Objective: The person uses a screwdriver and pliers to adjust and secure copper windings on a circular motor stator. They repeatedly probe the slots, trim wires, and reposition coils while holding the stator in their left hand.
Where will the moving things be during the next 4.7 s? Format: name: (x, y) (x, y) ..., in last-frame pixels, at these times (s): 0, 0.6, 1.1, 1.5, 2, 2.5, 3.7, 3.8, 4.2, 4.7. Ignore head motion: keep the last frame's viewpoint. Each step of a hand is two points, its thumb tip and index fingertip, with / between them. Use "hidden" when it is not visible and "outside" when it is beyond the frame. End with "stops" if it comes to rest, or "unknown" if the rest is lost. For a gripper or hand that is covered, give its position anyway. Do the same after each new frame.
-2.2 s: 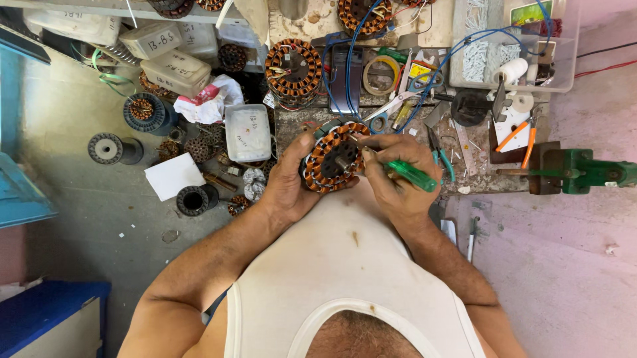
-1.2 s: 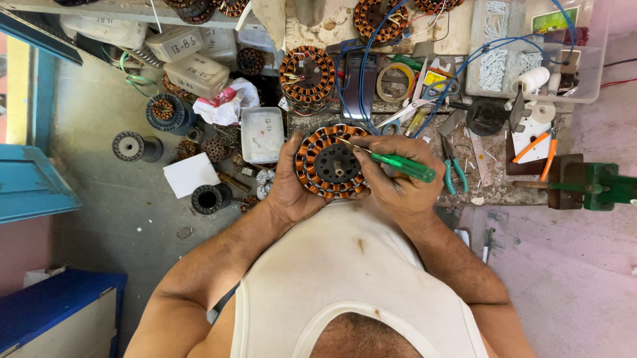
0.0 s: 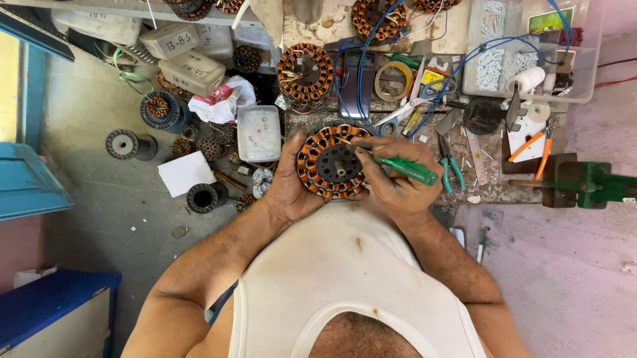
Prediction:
green-handled screwdriver: (390, 162) (395, 154) (390, 164) (388, 162) (398, 160) (391, 165) (381, 175) (380, 182) (378, 186) (389, 163)
right hand: (361, 154)/(379, 151) (369, 150)/(390, 142) (361, 156)/(381, 152) (360, 152)/(379, 151) (371, 157)/(396, 150) (363, 157)/(382, 153) (353, 160)/(367, 162) (350, 162)/(362, 168) (348, 164)/(357, 168) (364, 156)/(383, 152)

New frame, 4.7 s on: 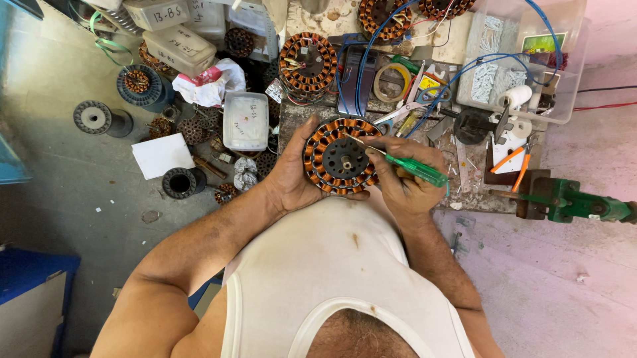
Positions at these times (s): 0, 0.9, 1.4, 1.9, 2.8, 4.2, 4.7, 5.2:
green-handled screwdriver: (399, 161) (405, 160) (404, 160) (401, 149) (408, 154) (412, 157) (409, 157) (413, 145)
right hand: (373, 151)/(396, 150) (378, 151)/(401, 149) (377, 149)/(401, 147) (377, 142)/(401, 137) (381, 148)/(409, 142) (384, 151)/(413, 143) (383, 148)/(410, 144) (387, 143)/(420, 134)

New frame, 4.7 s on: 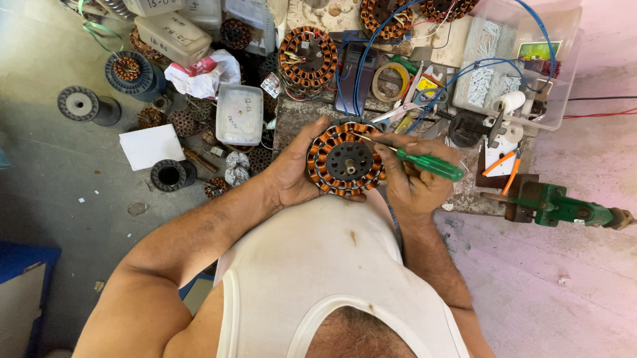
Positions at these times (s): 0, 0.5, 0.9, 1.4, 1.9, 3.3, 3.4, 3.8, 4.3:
green-handled screwdriver: (410, 157) (415, 145) (416, 155) (409, 162) (415, 138) (413, 149) (418, 140) (421, 150) (413, 161)
right hand: (385, 147)/(412, 144) (388, 142)/(422, 134) (389, 149)/(423, 142) (383, 151)/(412, 148) (387, 138)/(420, 129) (385, 142)/(417, 138) (387, 139)/(422, 132) (394, 146)/(427, 138) (385, 154)/(417, 149)

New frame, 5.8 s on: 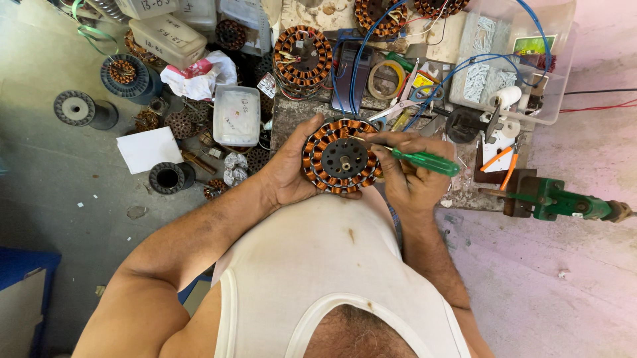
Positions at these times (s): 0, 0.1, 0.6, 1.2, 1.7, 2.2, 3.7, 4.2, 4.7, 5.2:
green-handled screwdriver: (406, 155) (405, 157) (408, 139) (400, 158) (407, 157) (406, 167) (397, 156) (405, 139) (403, 155) (402, 157)
right hand: (379, 147)/(408, 141) (378, 149)/(405, 146) (379, 137)/(411, 129) (375, 148)/(399, 145) (382, 150)/(409, 146) (379, 157)/(407, 155) (374, 146)/(398, 144) (378, 137)/(409, 129) (378, 145)/(406, 141) (374, 146)/(400, 144)

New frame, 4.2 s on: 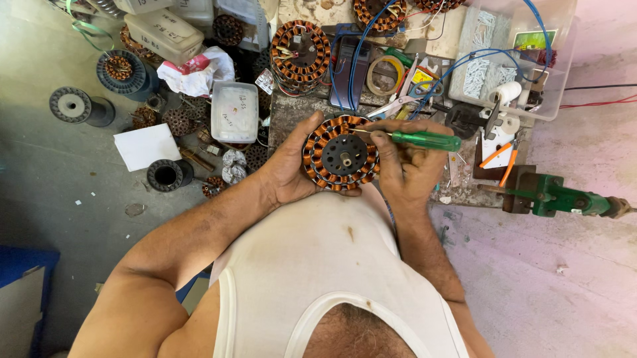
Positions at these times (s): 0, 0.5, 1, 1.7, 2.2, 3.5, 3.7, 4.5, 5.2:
green-handled screwdriver: (405, 137) (403, 153) (402, 155) (403, 137) (407, 139) (392, 149) (389, 145) (389, 138) (377, 127)
right hand: (378, 135)/(409, 127) (378, 144)/(406, 139) (374, 144)/(400, 143) (375, 134)/(403, 126) (380, 137)/(407, 128) (366, 142)/(395, 135) (365, 139)/(391, 130) (363, 134)/(387, 122) (357, 129)/(375, 110)

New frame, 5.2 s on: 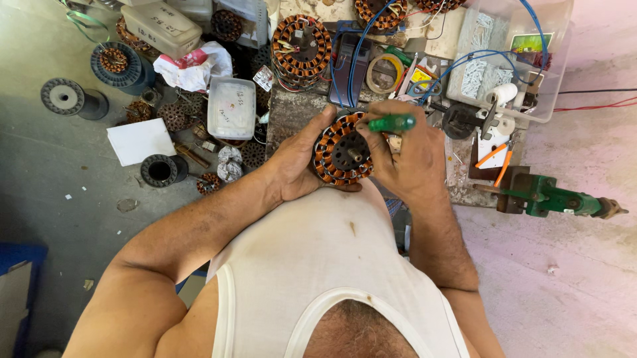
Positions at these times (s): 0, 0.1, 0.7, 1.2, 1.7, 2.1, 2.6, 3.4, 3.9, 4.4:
green-handled screwdriver: (381, 124) (389, 112) (408, 140) (406, 147) (403, 144) (409, 119) (413, 120) (457, 206) (516, 338) hidden
left hand: (325, 107)/(359, 124) (325, 108)/(360, 124) (317, 101)/(364, 123) (318, 102)/(360, 124) (319, 103)/(364, 125) (323, 106)/(365, 129) (325, 109)/(366, 131) (320, 114)/(347, 112) (318, 112)/(350, 113) (316, 107)/(360, 126)
right hand: (361, 126)/(380, 107) (366, 119)/(388, 93) (383, 139)/(410, 127) (379, 141)/(402, 134) (377, 139)/(402, 131) (382, 128)/(409, 105) (386, 131)/(413, 107) (417, 207)/(436, 196) outside unknown

